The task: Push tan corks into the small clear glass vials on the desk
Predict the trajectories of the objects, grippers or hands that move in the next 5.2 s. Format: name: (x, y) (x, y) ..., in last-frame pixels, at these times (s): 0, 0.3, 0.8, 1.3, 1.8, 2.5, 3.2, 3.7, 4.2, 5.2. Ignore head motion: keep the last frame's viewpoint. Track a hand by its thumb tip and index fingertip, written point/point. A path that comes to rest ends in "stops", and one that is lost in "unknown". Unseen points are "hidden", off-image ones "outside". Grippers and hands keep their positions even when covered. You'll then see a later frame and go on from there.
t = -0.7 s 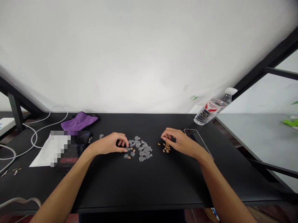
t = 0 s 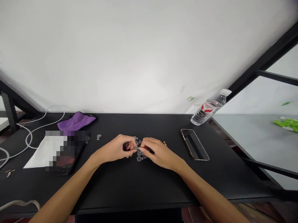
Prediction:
small clear glass vial: (137, 149) (137, 148) (127, 147) hidden hidden hidden hidden hidden hidden hidden
small clear glass vial: (124, 154) (124, 154) (124, 154) (125, 153) (138, 150) (128, 143) hidden hidden hidden hidden
small clear glass vial: (130, 154) (130, 154) (130, 154) (130, 154) (130, 154) (130, 154) (130, 154) (133, 151) (140, 150) hidden
tan cork: (140, 149) (143, 148) (162, 140) hidden hidden hidden hidden hidden hidden hidden
tan cork: (127, 157) (127, 157) (127, 157) (128, 156) (141, 151) (159, 146) hidden hidden hidden hidden
tan cork: (132, 151) (132, 151) (132, 151) (132, 151) (132, 151) (132, 151) (132, 151) (136, 151) (143, 148) (160, 140)
left hand: (136, 151)/(136, 151) (136, 149)/(135, 151) (128, 149)/(127, 149) (126, 157)/(127, 154) (140, 154)/(139, 151) (128, 143)/(128, 142) (130, 149)/(128, 146) (133, 154)/(134, 152) (138, 153)/(140, 151) (134, 163)/(139, 134)
right hand: (140, 149)/(145, 154) (144, 147)/(149, 152) (162, 140)/(164, 143) (159, 141)/(160, 145) (141, 151)/(143, 156) (159, 145)/(161, 147) (159, 143)/(160, 145) (143, 152)/(144, 152) (144, 146)/(148, 154) (160, 140)/(161, 143)

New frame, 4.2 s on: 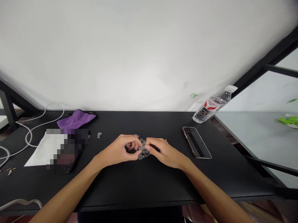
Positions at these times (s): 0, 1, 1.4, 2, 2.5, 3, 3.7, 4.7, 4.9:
pile of small clear glass vials: (141, 149) (141, 149) (139, 150) (137, 154) (138, 154) (136, 152) (135, 150) (135, 154) (135, 153)
tan cork: (145, 146) (161, 138) hidden hidden hidden hidden hidden hidden hidden
left hand: (140, 151)/(142, 149) (136, 161)/(141, 132) (141, 162)/(144, 132) (140, 159)/(142, 129) (143, 159)/(150, 142) (142, 159)/(148, 150) (142, 157)/(145, 150) (141, 158)/(143, 150) (141, 158)/(143, 149)
right hand: (145, 145)/(150, 152) (162, 138)/(162, 142) (140, 151)/(140, 137) (142, 139)/(140, 133) (159, 130)/(155, 129) (149, 147)/(148, 135) (146, 141)/(140, 137) (149, 120)/(142, 124) (150, 120)/(143, 125)

